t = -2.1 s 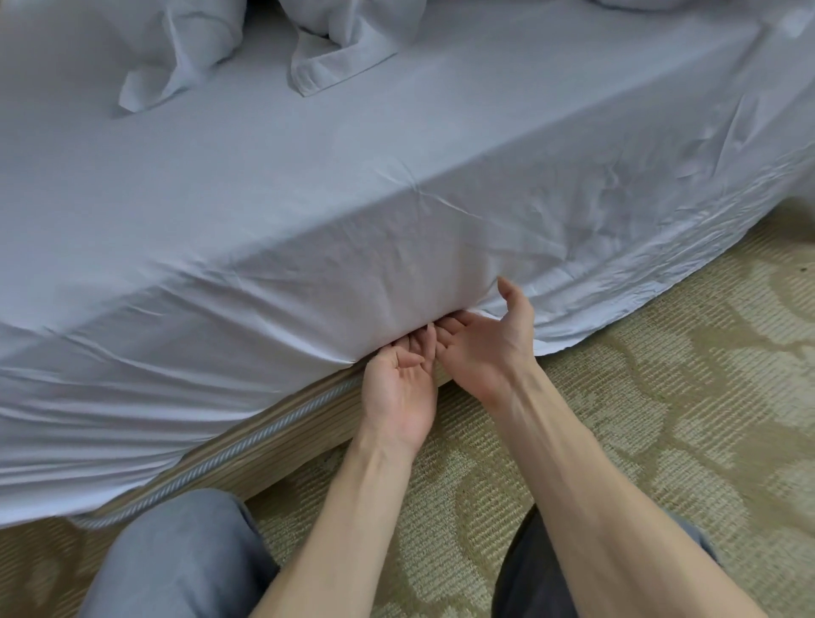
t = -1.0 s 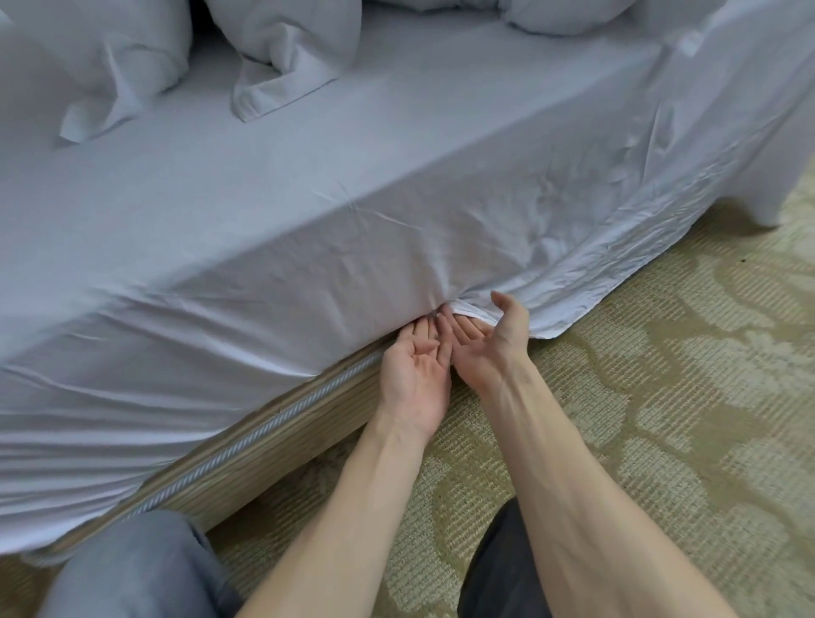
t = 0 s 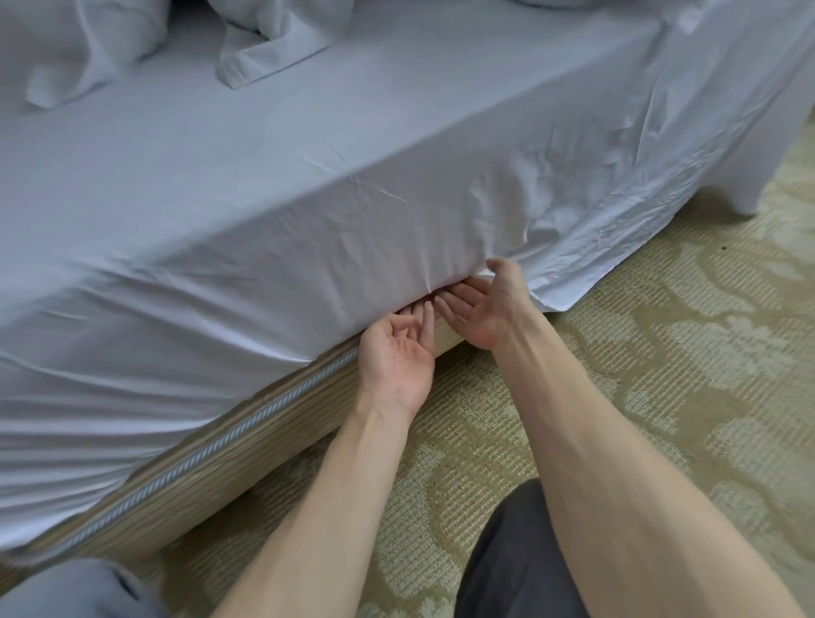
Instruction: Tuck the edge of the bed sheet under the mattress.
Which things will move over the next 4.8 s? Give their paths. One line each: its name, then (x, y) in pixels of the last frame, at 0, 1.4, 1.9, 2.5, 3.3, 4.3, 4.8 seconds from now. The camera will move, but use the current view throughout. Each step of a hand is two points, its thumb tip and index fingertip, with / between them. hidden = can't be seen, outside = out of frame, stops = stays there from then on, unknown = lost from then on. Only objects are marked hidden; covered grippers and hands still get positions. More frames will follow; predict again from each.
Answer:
white bed sheet: (357, 210) (322, 205) (485, 147) (509, 160) (493, 163) (490, 157) (489, 158)
left hand: (417, 322)/(414, 291) (503, 288)/(516, 285) (564, 236)/(567, 235) (557, 254)/(555, 256) (487, 282)/(483, 283) (484, 246)/(494, 266) (461, 257)/(492, 264)
right hand: (484, 263)/(451, 276) (609, 216)/(604, 227) (628, 203)/(623, 217) (592, 202)/(590, 216) (553, 282)/(550, 295) (547, 252)/(540, 251) (533, 257)/(536, 246)

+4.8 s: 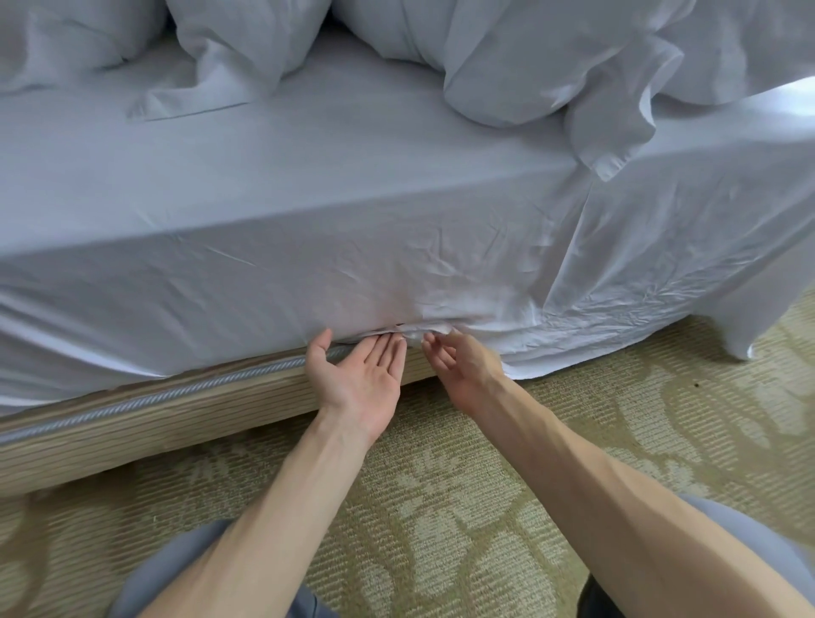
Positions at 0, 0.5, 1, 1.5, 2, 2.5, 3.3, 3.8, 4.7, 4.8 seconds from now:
white bed sheet: (407, 236) (397, 232) (388, 229) (400, 221) (409, 223) (419, 217) (442, 223) (441, 220) (472, 224) (472, 220)
left hand: (337, 324)/(388, 336) (335, 323)/(375, 340) (323, 312)/(384, 327) (332, 313)/(395, 313) (336, 315)/(402, 303) (370, 319)/(426, 324) (443, 325)/(447, 323) (440, 312)/(456, 298) (498, 323)/(505, 317) (504, 326)/(511, 322)
right hand: (430, 342)/(437, 333) (428, 330)/(422, 341) (461, 285)/(435, 317) (487, 266)/(437, 285) (505, 266)/(441, 299) (508, 269)/(449, 287) (492, 314)/(487, 315) (564, 250)/(489, 296) (553, 317)/(534, 329) (548, 312)/(528, 345)

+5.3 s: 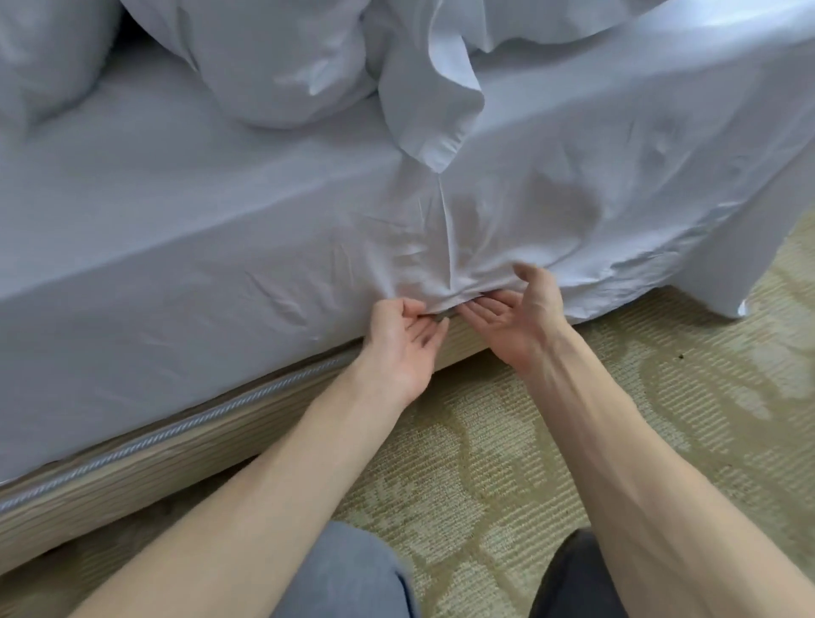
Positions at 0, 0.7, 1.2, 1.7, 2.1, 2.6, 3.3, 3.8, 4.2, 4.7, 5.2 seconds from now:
white bed sheet: (369, 229) (402, 244) (407, 238) (404, 231) (429, 227) (465, 206) (481, 191) (484, 194) (486, 186) (514, 180) (509, 180)
left hand: (426, 315)/(433, 306) (433, 310)/(436, 284) (434, 316)/(439, 297) (445, 306)/(446, 284) (475, 311)/(475, 301) (507, 288)/(507, 264) (512, 278)/(515, 257) (526, 280)/(523, 258) (540, 277)/(540, 257) (565, 258)/(560, 239) (551, 274)/(547, 261)
right hand: (498, 270)/(472, 293) (515, 240)/(477, 278) (529, 220)/(476, 269) (524, 214)/(466, 254) (523, 284)/(512, 306) (552, 248)/(525, 264) (575, 216)/(528, 245) (566, 273)/(546, 296) (610, 225)/(572, 252) (633, 182)/(556, 224) (630, 238)/(596, 249)

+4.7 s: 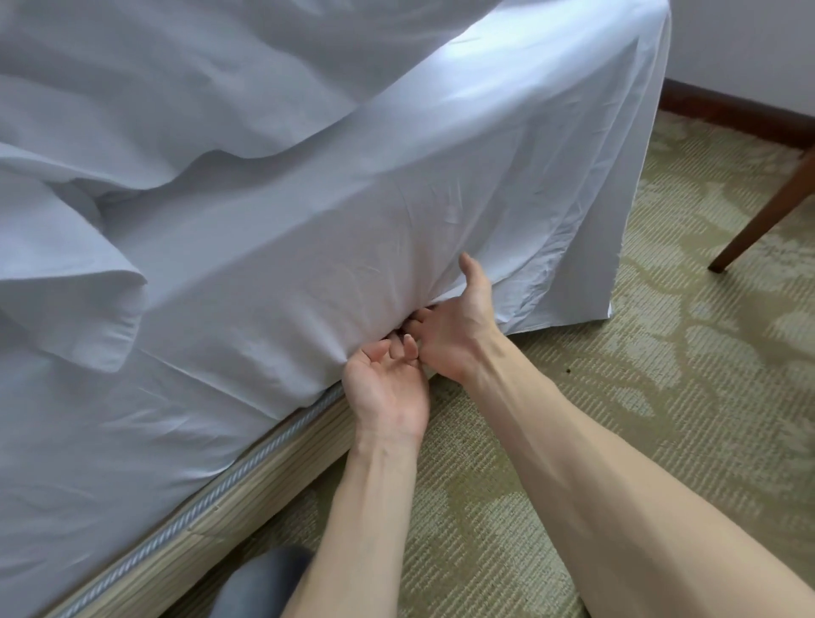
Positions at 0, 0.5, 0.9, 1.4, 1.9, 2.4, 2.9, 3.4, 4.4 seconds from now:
white bed sheet: (325, 268) (323, 265) (328, 261) (352, 253) (333, 263) (287, 297) (373, 228) (427, 197) (414, 205)
left hand: (399, 347)/(391, 325) (394, 363)/(395, 339) (409, 318)/(412, 299) (420, 322)/(415, 294) (415, 346)/(424, 330) (410, 391)/(424, 365) (455, 320)/(459, 318) (462, 267)/(459, 274) (455, 307)/(455, 303)
right hand: (452, 247)/(395, 296) (464, 306)/(439, 317) (472, 242)/(426, 298) (467, 243)/(416, 273) (473, 283)/(448, 293) (528, 294)/(503, 311) (479, 300)/(465, 327) (507, 236)/(482, 258) (531, 208)/(475, 260)

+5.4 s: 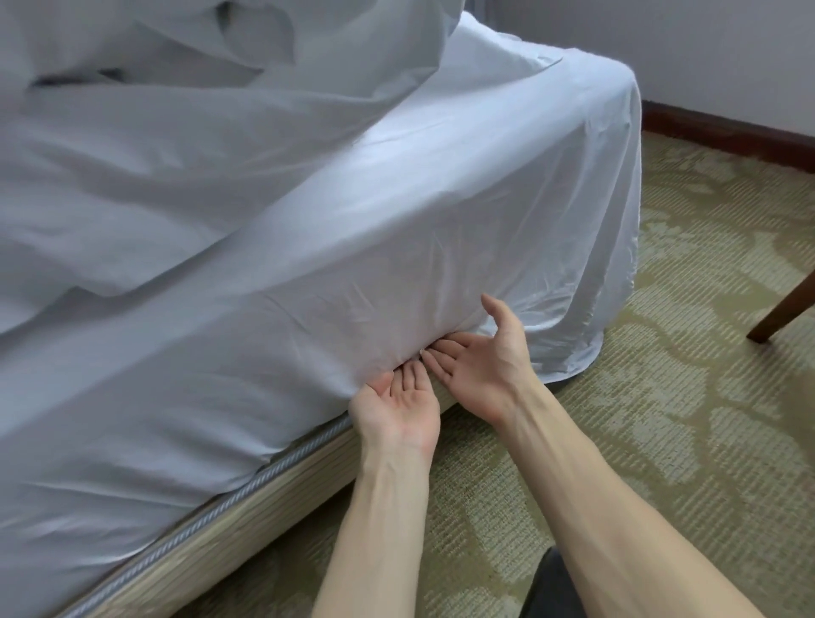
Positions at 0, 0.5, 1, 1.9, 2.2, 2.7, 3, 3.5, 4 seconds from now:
white bed sheet: (337, 293) (334, 294) (358, 285) (379, 295) (371, 281) (389, 266) (390, 254) (390, 246) (386, 242)
left hand: (392, 383)/(403, 366) (405, 384)/(411, 370) (415, 352)/(427, 327) (424, 357)/(425, 328) (430, 373)/(435, 351) (452, 358)/(447, 332) (459, 341)/(450, 315) (473, 352)/(469, 336) (467, 328)/(470, 321)
right hand: (477, 297)/(437, 340) (472, 323)/(441, 339) (498, 309)/(472, 332) (478, 326)/(482, 318) (497, 277)/(474, 308) (521, 268)/(482, 310) (521, 257)/(474, 291) (517, 273)/(493, 302) (514, 303)/(516, 303)

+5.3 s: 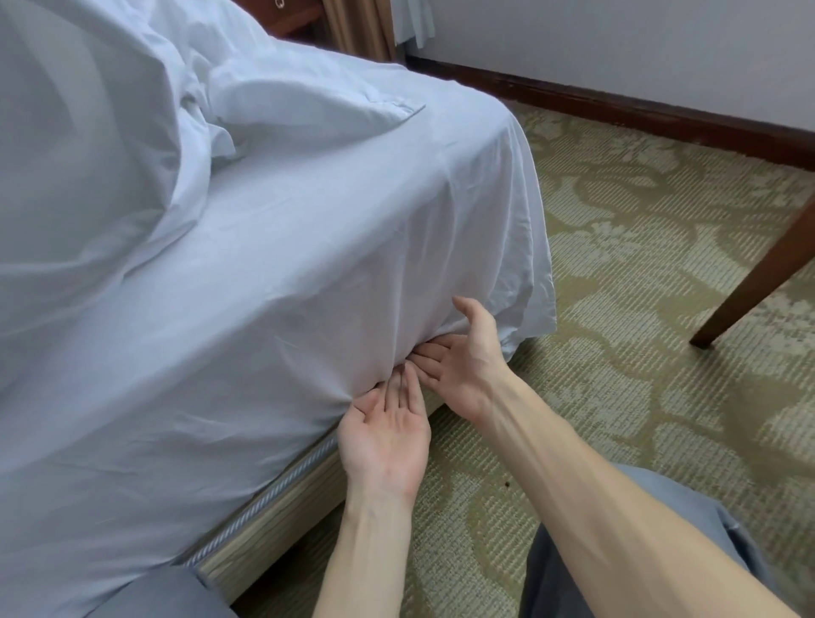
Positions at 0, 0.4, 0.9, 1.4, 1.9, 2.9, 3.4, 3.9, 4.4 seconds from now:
white bed sheet: (287, 299) (285, 301) (286, 300) (305, 289) (297, 291) (316, 279) (316, 273) (322, 272) (313, 286)
left hand: (387, 391)/(402, 369) (388, 370)/(393, 346) (407, 391)/(415, 367) (421, 344)/(432, 323) (433, 353)/(444, 330) (445, 330)/(462, 311) (454, 332)/(461, 311) (459, 334)/(458, 308) (432, 369)/(443, 347)
right hand: (448, 300)/(413, 338) (445, 302)/(419, 333) (445, 334)/(454, 338) (481, 295)/(454, 312) (484, 296)/(457, 307) (501, 270)/(484, 281) (524, 238)/(467, 275) (514, 241)/(464, 268) (501, 266)/(474, 270)

